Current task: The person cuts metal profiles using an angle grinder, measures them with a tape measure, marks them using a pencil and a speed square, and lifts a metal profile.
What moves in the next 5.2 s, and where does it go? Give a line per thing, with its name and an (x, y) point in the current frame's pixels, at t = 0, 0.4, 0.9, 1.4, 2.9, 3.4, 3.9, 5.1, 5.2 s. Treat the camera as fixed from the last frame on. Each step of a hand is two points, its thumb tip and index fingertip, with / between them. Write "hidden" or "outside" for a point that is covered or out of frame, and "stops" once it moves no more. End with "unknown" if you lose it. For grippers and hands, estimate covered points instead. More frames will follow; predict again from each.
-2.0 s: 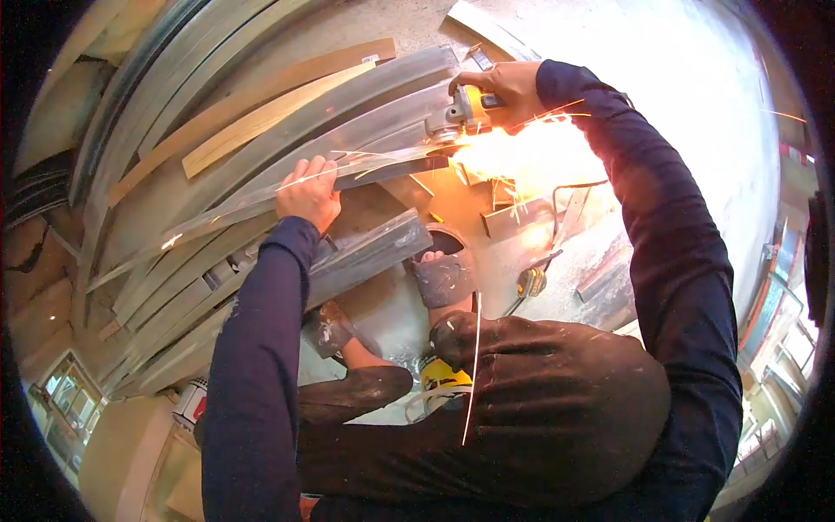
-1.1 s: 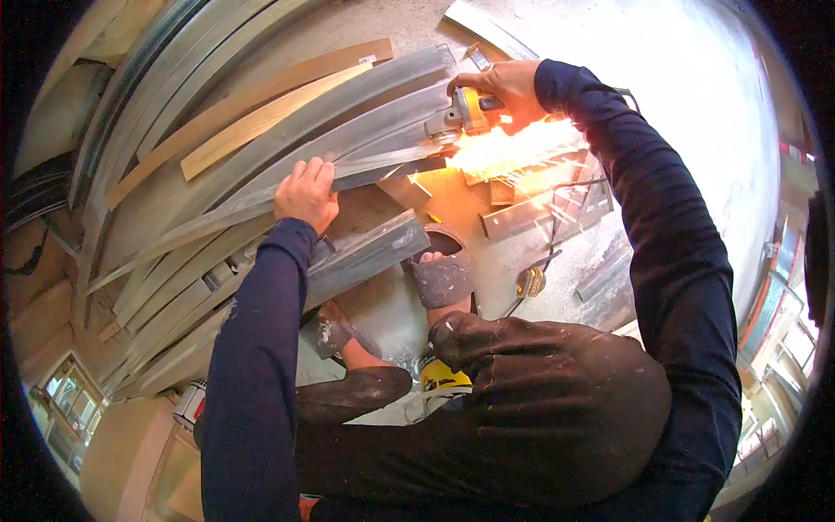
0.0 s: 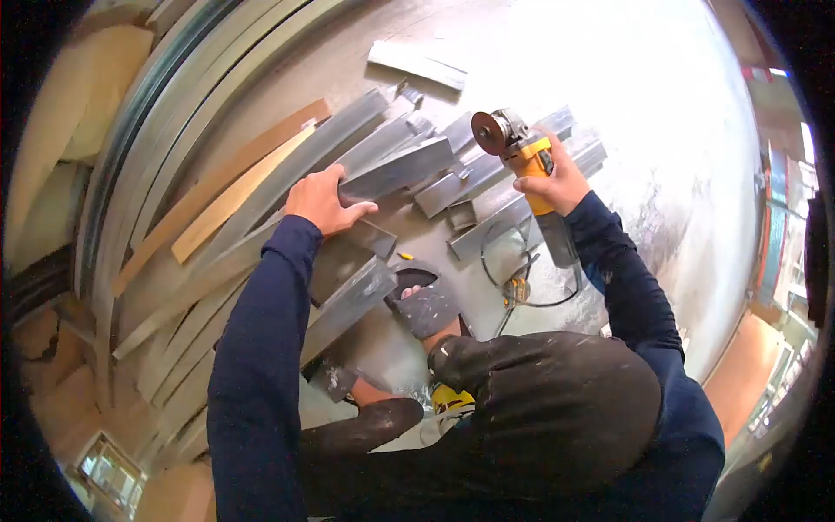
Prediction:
yellow angle grinder: (532, 176) (527, 192) (514, 205) (513, 204) (511, 187) (511, 183) (507, 178) (506, 170) (505, 170)
long galvanized metal profile: (280, 228) (301, 208) (298, 214) (297, 218) stops
left hand: (369, 205)/(337, 186) (386, 190)/(355, 174) (383, 192)/(359, 165) (380, 194)/(360, 164) (388, 188)/(361, 161) (386, 190)/(359, 173) stops
right hand: (518, 183)/(532, 133) (509, 195)/(538, 153) (498, 207)/(524, 163) (496, 204)/(522, 161) (495, 199)/(528, 153) (496, 196)/(515, 156) (491, 195)/(515, 148) (488, 186)/(518, 139) (490, 188)/(520, 140)

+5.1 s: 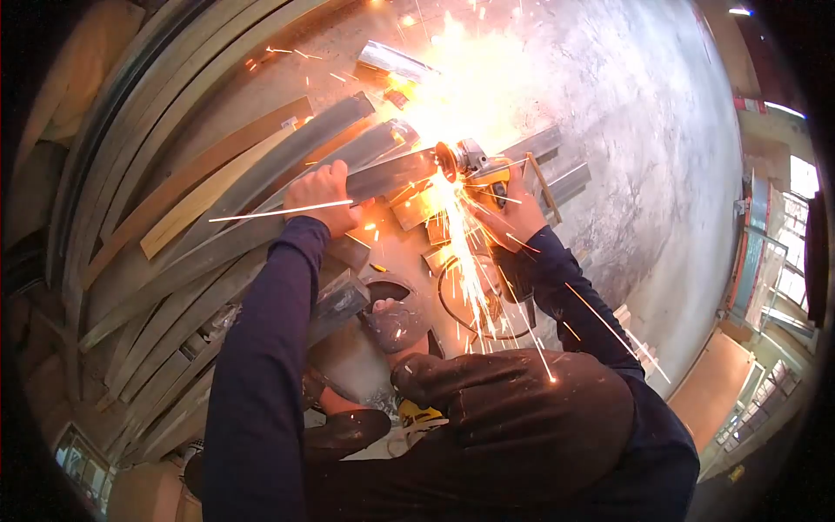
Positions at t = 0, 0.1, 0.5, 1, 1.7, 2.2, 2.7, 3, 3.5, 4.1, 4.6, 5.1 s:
yellow angle grinder: (491, 189) (490, 189) (489, 188) (490, 186) (500, 215) (490, 216) (490, 209) (489, 202) (488, 201) (488, 202) (494, 206) (489, 216)
long galvanized metal profile: (265, 227) (265, 228) (263, 228) (264, 228) (265, 220) (265, 223) (266, 222) (266, 224) (266, 224) (265, 224) (263, 215) (265, 202)
left hand: (366, 200)/(338, 176) (365, 201)/(338, 176) (366, 200)/(340, 174) (358, 203)/(339, 175) (337, 207)/(340, 178) (338, 211)/(341, 181) (350, 196)/(343, 179) (345, 193)/(343, 186) (348, 194)/(345, 184) (354, 195)/(342, 184) (355, 196)/(336, 174) (336, 194)/(331, 171)
right hand: (471, 204)/(506, 157) (473, 206)/(508, 159) (471, 201)/(506, 155) (474, 195)/(505, 148) (484, 223)/(515, 171) (472, 225)/(503, 175) (474, 221)/(505, 171) (471, 220)/(503, 168) (469, 216)/(503, 165) (470, 212)/(500, 163) (478, 214)/(509, 165) (474, 226)/(507, 173)

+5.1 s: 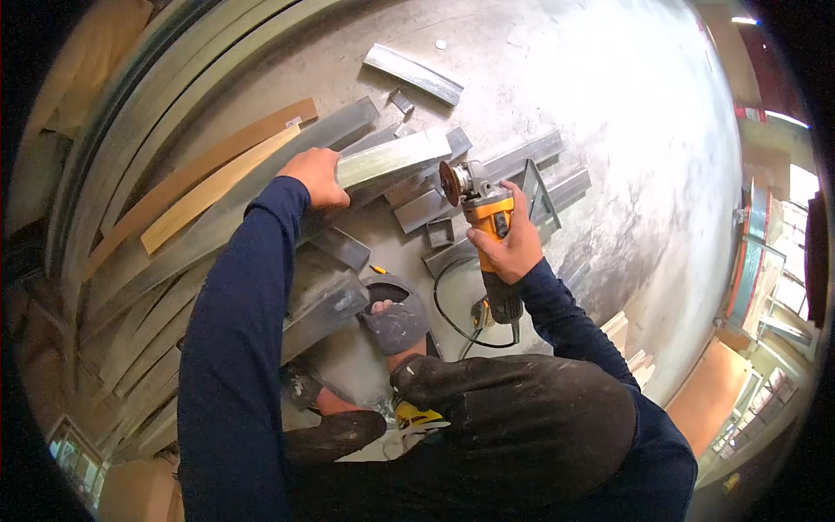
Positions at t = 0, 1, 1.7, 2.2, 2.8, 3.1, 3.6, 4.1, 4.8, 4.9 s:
yellow angle grinder: (489, 222) (485, 207) (484, 208) (482, 206) (483, 215) (523, 229) (568, 282) (565, 292) (533, 318) (532, 319)
long galvanized metal profile: (267, 202) (251, 215) (249, 216) (247, 219) (246, 220) (255, 220) (236, 216) (215, 220) stops
left hand: (339, 196)/(334, 173) (338, 198)/(334, 176) (338, 200)/(333, 177) (338, 197)/(334, 178) (337, 201)/(331, 176) (337, 200)/(331, 178) (322, 220)/(302, 187) outside unknown
right hand: (474, 231)/(508, 180) (469, 221)/(502, 169) (466, 223)/(496, 175) (467, 219)/(498, 172) (467, 221)/(494, 174) (559, 204)/(514, 201) (589, 279)/(561, 267) (566, 291)/(548, 291) (523, 333)/(518, 325) (522, 332)/(515, 325)

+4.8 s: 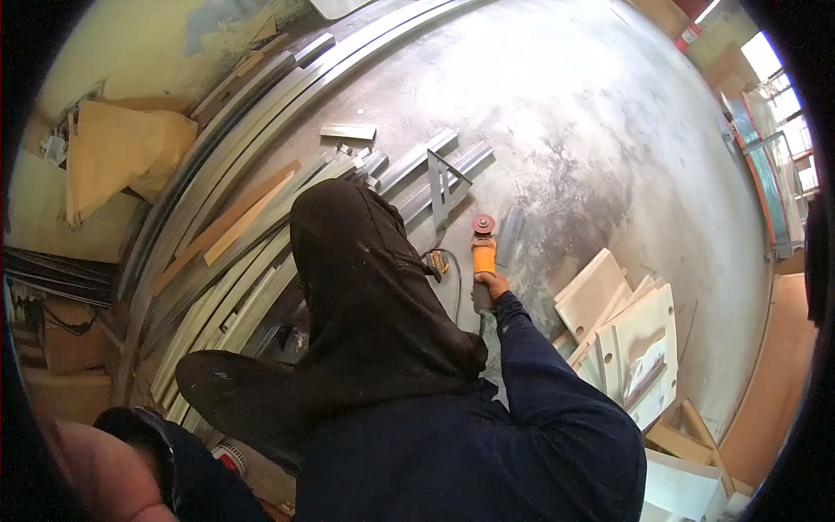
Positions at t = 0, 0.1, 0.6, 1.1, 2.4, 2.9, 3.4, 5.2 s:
right hand: (477, 275)/(477, 274) (476, 274)/(474, 276) (486, 262)/(495, 268) (468, 269)/(481, 269) (221, 384)/(208, 382) (235, 355)/(232, 355) (268, 285)/(250, 278) unknown

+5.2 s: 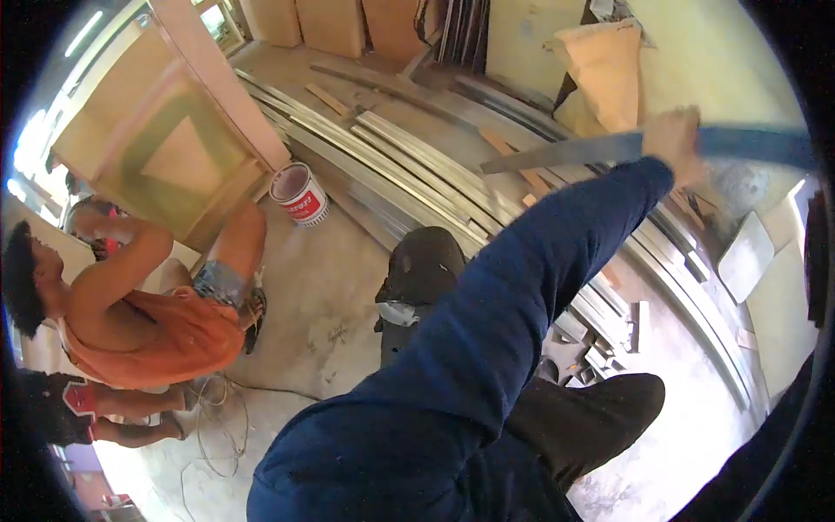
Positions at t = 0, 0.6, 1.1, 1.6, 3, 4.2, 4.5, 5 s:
long galvanized metal profile: hidden (627, 153) (447, 227) (411, 243) (457, 262) (430, 251) stops
long galvanized metal profile: hidden hidden hidden hidden hidden (388, 259) (457, 340) (481, 329)

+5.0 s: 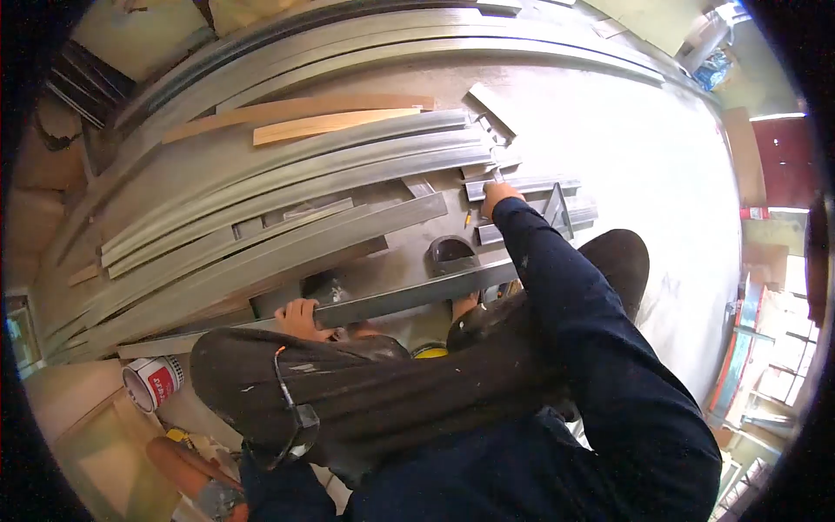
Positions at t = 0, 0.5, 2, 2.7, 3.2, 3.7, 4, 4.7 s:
long galvanized metal profile: (350, 311) (350, 326) (543, 288) stops
yellow and black tape measure: hidden hidden (510, 295) (525, 317) (550, 292) (518, 297) (507, 296) (505, 300)
short yellow pencil: (468, 219) (471, 213) (542, 296) (561, 295) (578, 295) (560, 290) (550, 287) (558, 277)
left hand: (335, 319)/(313, 305) (321, 336)/(320, 321) (245, 314)/(246, 278) (615, 332)/(620, 288) (547, 306)/(549, 280) (539, 311)/(519, 277) (516, 321)/(528, 290) (500, 316)/(516, 291)
right hand: (486, 209)/(491, 204) (458, 230)/(457, 217) (530, 296)/(533, 289) (531, 316)/(530, 327) (564, 300)/(553, 296) (539, 289)/(531, 297) (542, 279)/(539, 285) (548, 277)/(547, 272)

